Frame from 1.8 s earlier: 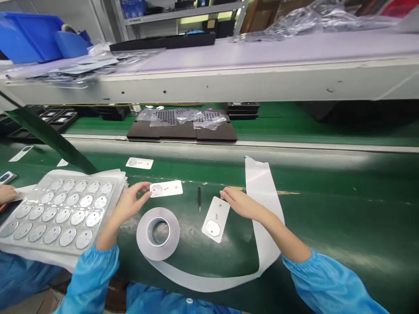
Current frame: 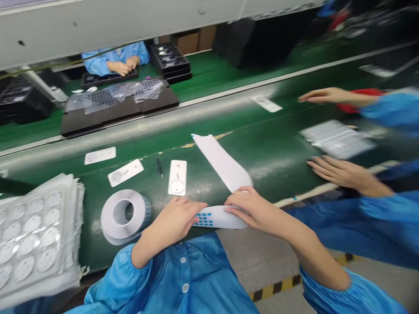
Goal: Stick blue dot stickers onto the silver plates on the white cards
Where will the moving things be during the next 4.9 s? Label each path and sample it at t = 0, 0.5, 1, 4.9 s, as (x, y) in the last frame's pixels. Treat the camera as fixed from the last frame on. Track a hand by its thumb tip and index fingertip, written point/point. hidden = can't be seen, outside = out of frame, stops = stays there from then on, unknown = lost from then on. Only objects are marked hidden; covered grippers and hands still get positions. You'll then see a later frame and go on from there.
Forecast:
roll of blue dot stickers: (126, 216) (127, 214) (127, 217) (278, 142)
white backing paper strip: (229, 173) (237, 175) (234, 176) hidden
clear film strip with blue dots: (204, 218) (181, 215) (184, 221) hidden
left hand: (194, 219)/(201, 208) (123, 205)/(125, 189) (121, 206)/(123, 196) unknown
right hand: (228, 208)/(229, 213) (233, 214)/(228, 217) (227, 207)/(220, 194) (264, 166)/(274, 156)

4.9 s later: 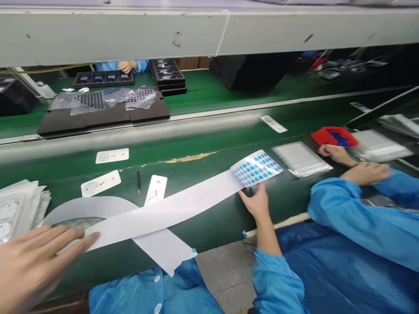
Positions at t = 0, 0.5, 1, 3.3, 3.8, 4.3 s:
roll of blue dot stickers: (257, 169) (248, 171) (248, 171) (248, 171) (248, 171) (249, 168)
white backing paper strip: hidden (131, 240) (136, 263) (254, 291) (246, 257) (238, 221)
clear film strip with blue dots: hidden hidden hidden hidden (177, 199) (168, 208)
right hand: (242, 192)/(252, 182) (139, 220)/(135, 220) (146, 257)/(161, 256) outside/(261, 283) unknown

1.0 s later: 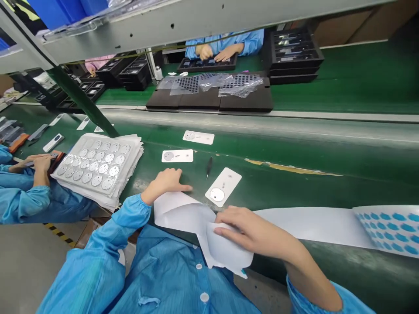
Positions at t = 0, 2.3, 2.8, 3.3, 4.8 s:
roll of blue dot stickers: (390, 229) (390, 229) (390, 229) outside outside
white backing paper strip: (200, 227) outside outside (378, 280) (378, 280)
clear film strip with blue dots: hidden hidden (246, 200) (231, 203) (204, 209)
left hand: (191, 190)/(180, 174) (375, 206)/(378, 209) (331, 215)/(332, 202) (322, 232)/(331, 216) (308, 236)/(302, 218)
right hand: (213, 228)/(224, 238) outside unknown

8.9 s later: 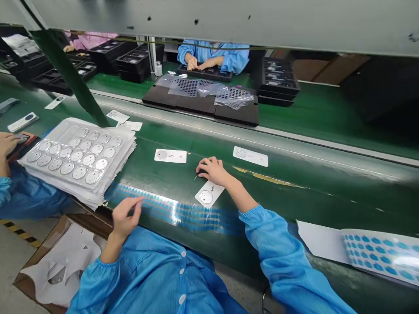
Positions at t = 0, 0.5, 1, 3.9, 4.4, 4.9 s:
roll of blue dot stickers: (383, 255) (383, 255) hidden (392, 258) (364, 246) (327, 229)
clear film strip with blue dots: (187, 214) (187, 214) (187, 214) (181, 215) (218, 224) (213, 225)
black tweezers: (200, 174) (278, 155) hidden hidden hidden hidden
white card with silver plate: (209, 193) (209, 193) (220, 185) (216, 183) stops
white card with silver plate: (251, 156) (255, 154) hidden (142, 164) stops
left hand: (139, 203)/(142, 200) (191, 187)/(194, 179) (220, 185)/(215, 167) (225, 243)/(238, 230) (176, 187)/(177, 171) (182, 183)/(182, 169)
right hand: (197, 169)/(199, 170) (256, 158)/(271, 159) unknown

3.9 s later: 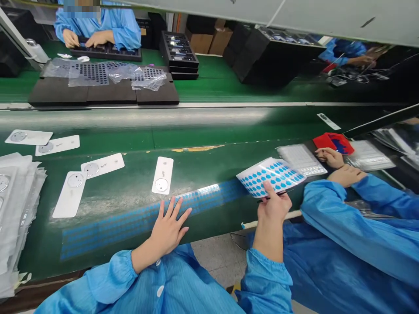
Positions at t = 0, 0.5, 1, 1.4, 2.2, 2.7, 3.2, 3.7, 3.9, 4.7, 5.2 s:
roll of blue dot stickers: (270, 178) (259, 184) (248, 191) stops
clear film strip with blue dots: (147, 220) (178, 210) (172, 217) stops
black tweezers: hidden hidden hidden (232, 207) (203, 198) (137, 190) (74, 216) (74, 216) (71, 212) (126, 194) (124, 194)
white card with silver plate: (162, 175) (162, 175) (162, 175) (161, 178) (148, 179) (121, 236) (120, 238) (120, 238) (120, 238) (124, 231) (125, 231)
left hand: (187, 227)/(193, 210) (124, 203)/(118, 186) (129, 196)/(123, 180) (160, 184)/(168, 176) (150, 176)/(148, 170) (116, 233)/(108, 215) (112, 251)/(93, 236) (112, 251)/(95, 235) (109, 251)/(95, 234) (119, 232)/(121, 223) (119, 231)/(123, 221)

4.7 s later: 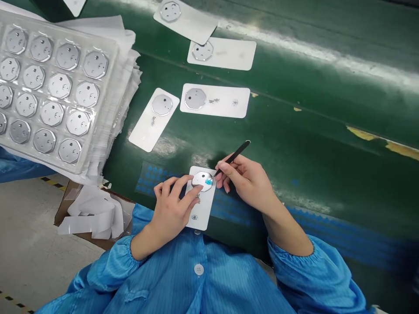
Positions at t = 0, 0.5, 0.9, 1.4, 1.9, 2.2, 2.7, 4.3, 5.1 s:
black tweezers: (232, 157) (231, 157) (233, 157) (233, 157) (238, 156) (236, 157) (235, 158) hidden (268, 28)
white card with silver plate: (200, 198) (200, 197) (200, 198) (201, 197) (200, 197) (200, 197) (200, 198) hidden outside
left hand: (195, 196)/(200, 187) (195, 195)/(202, 186) (195, 196)/(202, 186) (195, 196)/(203, 186) (195, 196)/(203, 186) (194, 196)/(203, 186) (195, 196)/(203, 186) (164, 192)/(171, 186) (162, 195)/(172, 192)

